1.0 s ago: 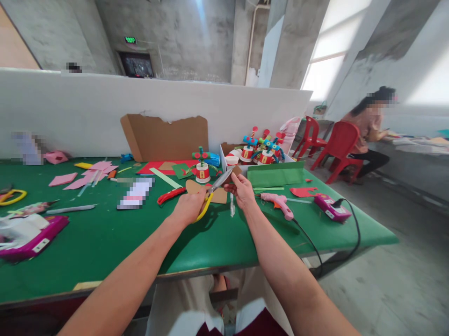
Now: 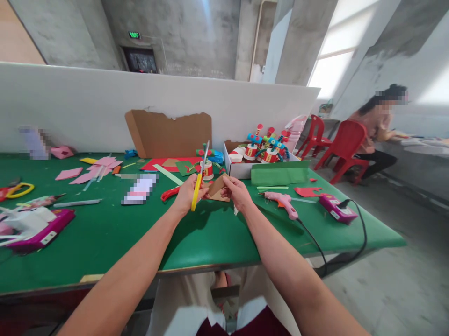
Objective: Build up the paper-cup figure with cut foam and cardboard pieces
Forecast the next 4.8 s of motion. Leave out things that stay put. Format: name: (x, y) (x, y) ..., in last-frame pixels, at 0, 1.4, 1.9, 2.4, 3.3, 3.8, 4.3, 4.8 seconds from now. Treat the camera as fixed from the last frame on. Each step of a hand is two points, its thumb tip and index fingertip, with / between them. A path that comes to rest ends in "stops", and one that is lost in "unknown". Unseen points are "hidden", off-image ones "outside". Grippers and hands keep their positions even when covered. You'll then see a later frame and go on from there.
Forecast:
red and yellow handled scissors: (200, 175) (189, 216) stops
small cardboard rectangle: (217, 185) (227, 174) (220, 174) (224, 171) (212, 180) (219, 185) stops
curved cardboard offcut: (217, 195) (208, 186) (191, 172) (174, 158) stops
left hand: (209, 187)/(203, 184) (196, 179)/(195, 174) unknown
right hand: (222, 176)/(223, 182) (223, 176)/(226, 182) (219, 177)/(220, 184) (224, 177)/(222, 183) (223, 175)/(219, 179) (268, 168)/(264, 164) (262, 171)/(254, 170) (263, 165)/(259, 168)

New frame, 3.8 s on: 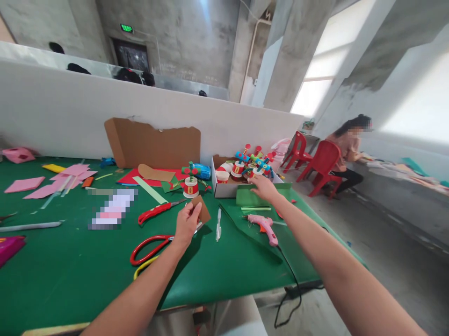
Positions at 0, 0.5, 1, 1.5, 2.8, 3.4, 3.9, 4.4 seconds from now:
small cardboard rectangle: (202, 210) (204, 209) (204, 211) (206, 213) (209, 217) stops
large folded green sheet: (261, 195) (265, 194) (259, 193) (283, 186) (279, 201) (264, 195) (269, 207) (263, 207)
left hand: (205, 202)/(203, 207) (207, 204)/(204, 209) (209, 204)/(206, 211) (209, 207)/(206, 213) (212, 210)/(208, 217) stops
right hand: (253, 188)/(249, 183) (247, 192)/(239, 190) (247, 186)/(244, 187) (276, 172)/(266, 173) (258, 200)/(251, 202) (259, 183)/(255, 177) (271, 201)/(273, 204) (280, 213)/(268, 202)

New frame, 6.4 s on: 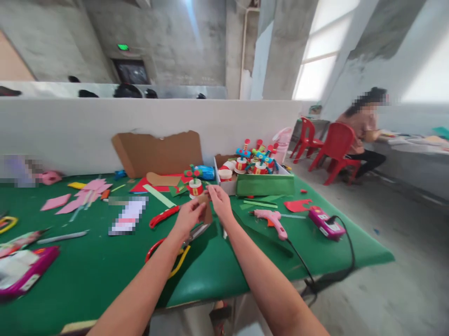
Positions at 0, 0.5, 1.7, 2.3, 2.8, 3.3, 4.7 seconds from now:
red and yellow handled scissors: (182, 245) (182, 245) (182, 245) (182, 245) (182, 245) (182, 245) (195, 214)
small cardboard rectangle: (205, 207) (204, 200) (199, 200) (201, 200) (200, 200) (203, 202) (215, 198)
small dark green scrap: (177, 189) (177, 189) (172, 178) (174, 187) (155, 154) (176, 180) (165, 193)
left hand: (208, 203)/(204, 207) (184, 198)/(184, 204) (164, 177)/(165, 179) (168, 197)/(171, 191) (145, 159)/(148, 161) (173, 181)/(173, 178) (193, 220)/(199, 215)
right hand: (209, 187)/(205, 190) (202, 199)/(201, 204) (197, 200)/(197, 208) (199, 198)/(200, 206) (200, 198)/(199, 206) (199, 201)/(197, 208) (219, 190)/(214, 194)

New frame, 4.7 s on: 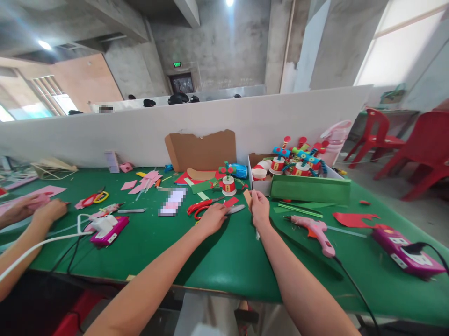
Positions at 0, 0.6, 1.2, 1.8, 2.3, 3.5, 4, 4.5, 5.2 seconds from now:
small cardboard rectangle: (248, 198) (230, 199) (252, 181) (247, 185) (247, 187) (233, 193) (251, 185) (235, 189) (221, 192)
small red foam piece: (231, 202) (231, 202) (231, 202) (231, 202) (231, 202) (225, 195) (228, 200) (230, 195) (249, 202)
left hand: (224, 217)/(230, 213) (240, 201)/(235, 202) (224, 194)/(225, 197) (229, 203)/(229, 202) (230, 204)/(228, 203) (228, 194)/(224, 194) (230, 197)/(225, 193) (231, 192)/(231, 193) (226, 191)/(223, 193)
right hand: (252, 190)/(246, 194) (239, 193)/(235, 200) (250, 186)/(249, 192) (247, 189)/(246, 195) (244, 192)/(244, 195) (233, 198)/(237, 204) (248, 187)/(251, 193) (233, 197)/(235, 198) (245, 208)/(250, 216)

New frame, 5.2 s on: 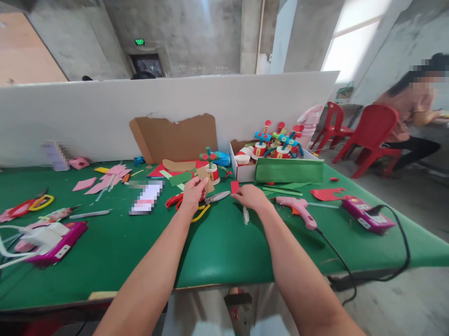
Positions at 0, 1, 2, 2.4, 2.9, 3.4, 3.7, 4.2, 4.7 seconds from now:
red and yellow handled scissors: (203, 203) (203, 203) (203, 203) (203, 203) (201, 203) (195, 194) (201, 197) (205, 199) (206, 200)
small cardboard rectangle: (205, 179) (209, 181) (217, 180) (225, 181) (225, 190) (231, 179) (227, 181) (224, 184) (225, 185)
left hand: (211, 177)/(208, 181) (218, 183)/(211, 188) (213, 181)/(208, 184) (225, 190)/(222, 197) (190, 213)/(198, 201) (191, 212)/(186, 195) (199, 212)/(202, 199) stops
right hand: (231, 194)/(237, 202) (213, 191)/(215, 196) (223, 179)/(228, 182) (226, 177)/(226, 180) (219, 182)/(223, 184) (228, 174)/(228, 178) (223, 178)/(222, 183) (220, 184)/(219, 188) (220, 186)/(220, 193)

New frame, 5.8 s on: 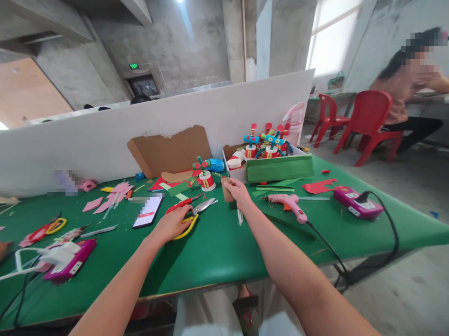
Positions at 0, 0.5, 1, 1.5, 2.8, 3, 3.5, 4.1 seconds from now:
red and yellow handled scissors: (192, 213) (178, 212) stops
small cardboard rectangle: (227, 189) (211, 183) (202, 185) (205, 187) (204, 186) (204, 187) (207, 187) (211, 188)
left hand: (191, 220)/(194, 211) (215, 199)/(217, 193) (213, 186)/(212, 187) (215, 192)/(213, 190) (215, 190)/(212, 191) (215, 190)/(210, 191) (216, 191)/(212, 192) (218, 192)/(214, 195)
right hand: (222, 182)/(223, 184) (217, 183)/(222, 183) (212, 190)/(215, 191) (212, 192)/(215, 193) (210, 194)/(215, 193) (211, 193)/(215, 193) (214, 193)/(217, 192) (217, 190)/(219, 192)

